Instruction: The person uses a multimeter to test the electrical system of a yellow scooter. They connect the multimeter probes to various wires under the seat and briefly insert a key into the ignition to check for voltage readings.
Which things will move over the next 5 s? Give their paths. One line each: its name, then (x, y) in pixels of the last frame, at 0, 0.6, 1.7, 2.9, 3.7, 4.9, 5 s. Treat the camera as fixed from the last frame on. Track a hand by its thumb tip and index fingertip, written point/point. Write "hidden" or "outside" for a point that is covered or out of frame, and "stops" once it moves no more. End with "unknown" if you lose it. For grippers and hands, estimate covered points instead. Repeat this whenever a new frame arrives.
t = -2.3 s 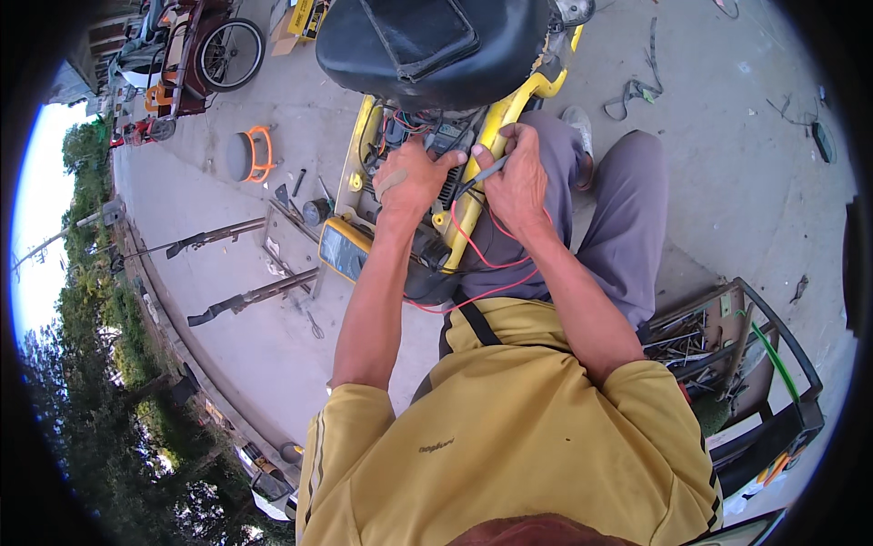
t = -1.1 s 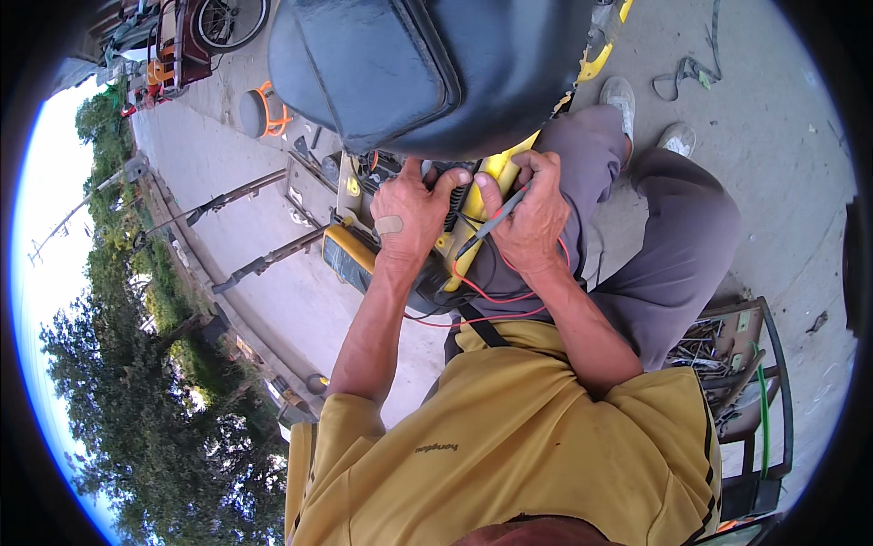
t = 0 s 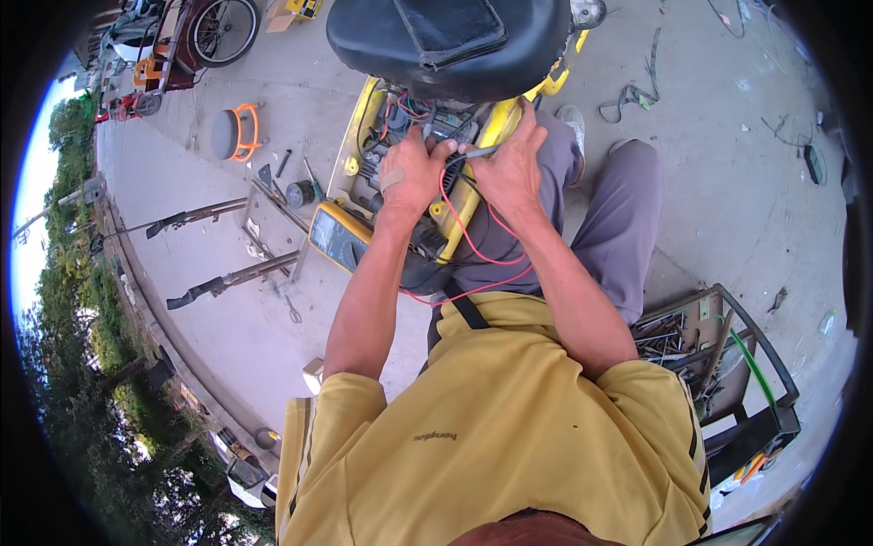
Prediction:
grey multimeter probe with red lead: (479, 153) (493, 163) (541, 177) (521, 150) (504, 150) (513, 144) (515, 145)
grey multimeter probe with black lead: hidden hidden (405, 179) (334, 160) (377, 113) (404, 104) (404, 101)
left hand: (452, 145)/(425, 147) (461, 147)/(438, 140) (405, 188)/(410, 189) (355, 152)/(356, 141) (403, 115)/(401, 101) (423, 113)/(426, 100) (424, 112)/(427, 100)
right hand: (468, 148)/(530, 103) (480, 152)/(538, 121) (516, 146)/(513, 142) (488, 145)/(491, 137) (478, 145)/(488, 140) (486, 140)/(496, 133) (486, 140)/(496, 135)

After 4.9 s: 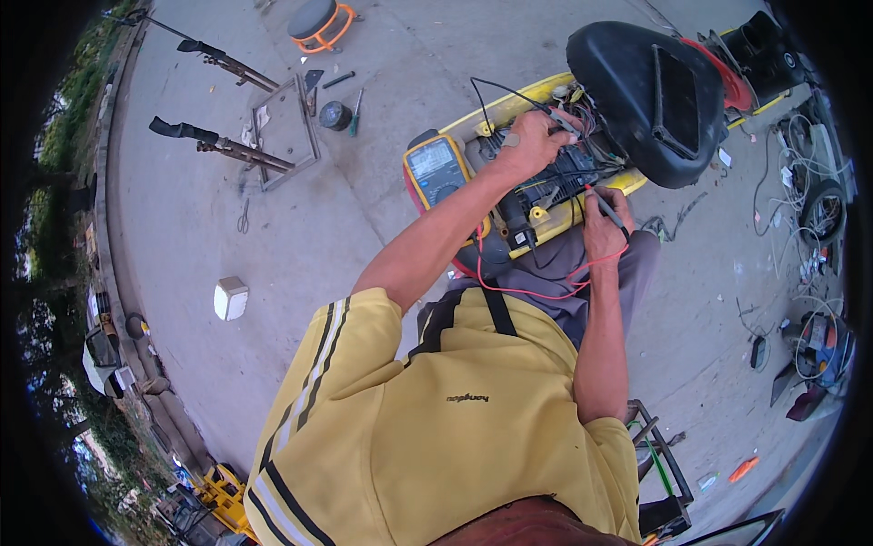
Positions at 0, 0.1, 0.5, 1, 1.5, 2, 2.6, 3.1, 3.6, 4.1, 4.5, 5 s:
grey multimeter probe with red lead: (606, 207) (608, 209) (603, 210) (603, 209) (609, 210) (608, 211) (601, 208) (600, 208) (598, 206) (572, 188) stops
grey multimeter probe with black lead: (561, 121) (563, 120) (556, 119) (559, 118) (575, 123) (573, 119) (554, 114) (555, 113) (553, 113) (536, 106) (537, 113) (528, 109)
left hand: (571, 139)/(577, 133) (572, 139)/(578, 133) (568, 136)/(573, 128) (573, 138)/(578, 132) (579, 142)/(584, 138) (576, 139)/(579, 133) (564, 133)/(566, 125) (566, 135)/(568, 128) (563, 135)/(565, 129) (558, 120)/(558, 113) (559, 128)/(560, 125) (554, 123)/(550, 118)
right hand: (592, 191)/(598, 191) (592, 191)/(597, 192) (589, 190)/(594, 194) (589, 191)/(594, 193) (593, 191)/(598, 192) (592, 191)/(598, 191) (588, 192)/(593, 193) (587, 192)/(592, 193) (588, 192)/(593, 191) (580, 183)/(582, 157) stops

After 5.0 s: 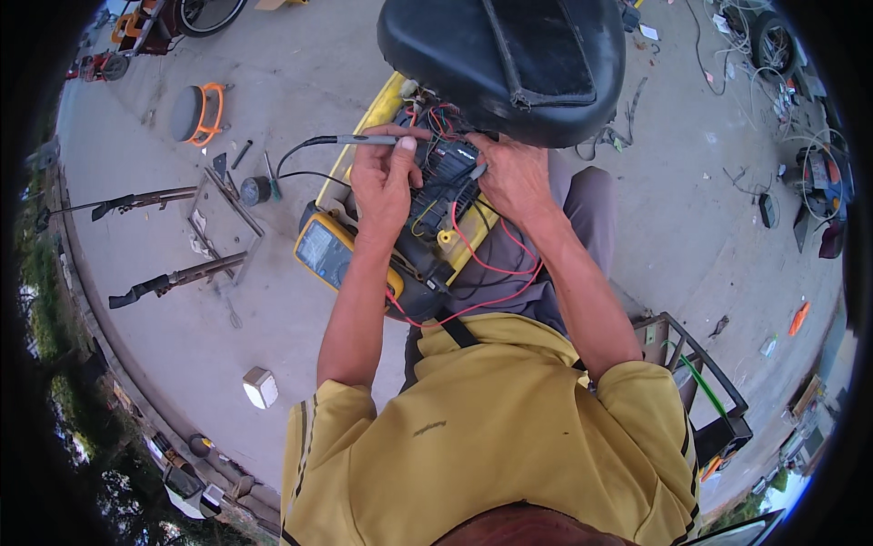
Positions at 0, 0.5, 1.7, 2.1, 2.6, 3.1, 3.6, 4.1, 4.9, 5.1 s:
grey multimeter probe with red lead: (477, 172) (486, 192) (544, 191) (538, 195) (518, 195) (514, 201) (524, 188) (510, 185) stops
grey multimeter probe with black lead: (374, 139) (382, 135) (404, 140) (413, 140) (415, 140) (442, 134) (435, 128) (417, 125) (422, 117) (420, 118)
left hand: (409, 137)/(405, 131) (417, 138)/(417, 131) (429, 144)/(424, 132) (436, 142)/(437, 132) (437, 146)/(444, 142) (451, 149)/(454, 141) (449, 144)/(444, 133) (433, 143)/(432, 130) stops
right hand: (491, 163)/(470, 139) (483, 167)/(471, 145) (533, 164)/(513, 168) (510, 175)/(511, 170) (495, 185)/(501, 179) (496, 189)/(500, 177) (499, 179)/(503, 174) (490, 178)/(499, 174) stops

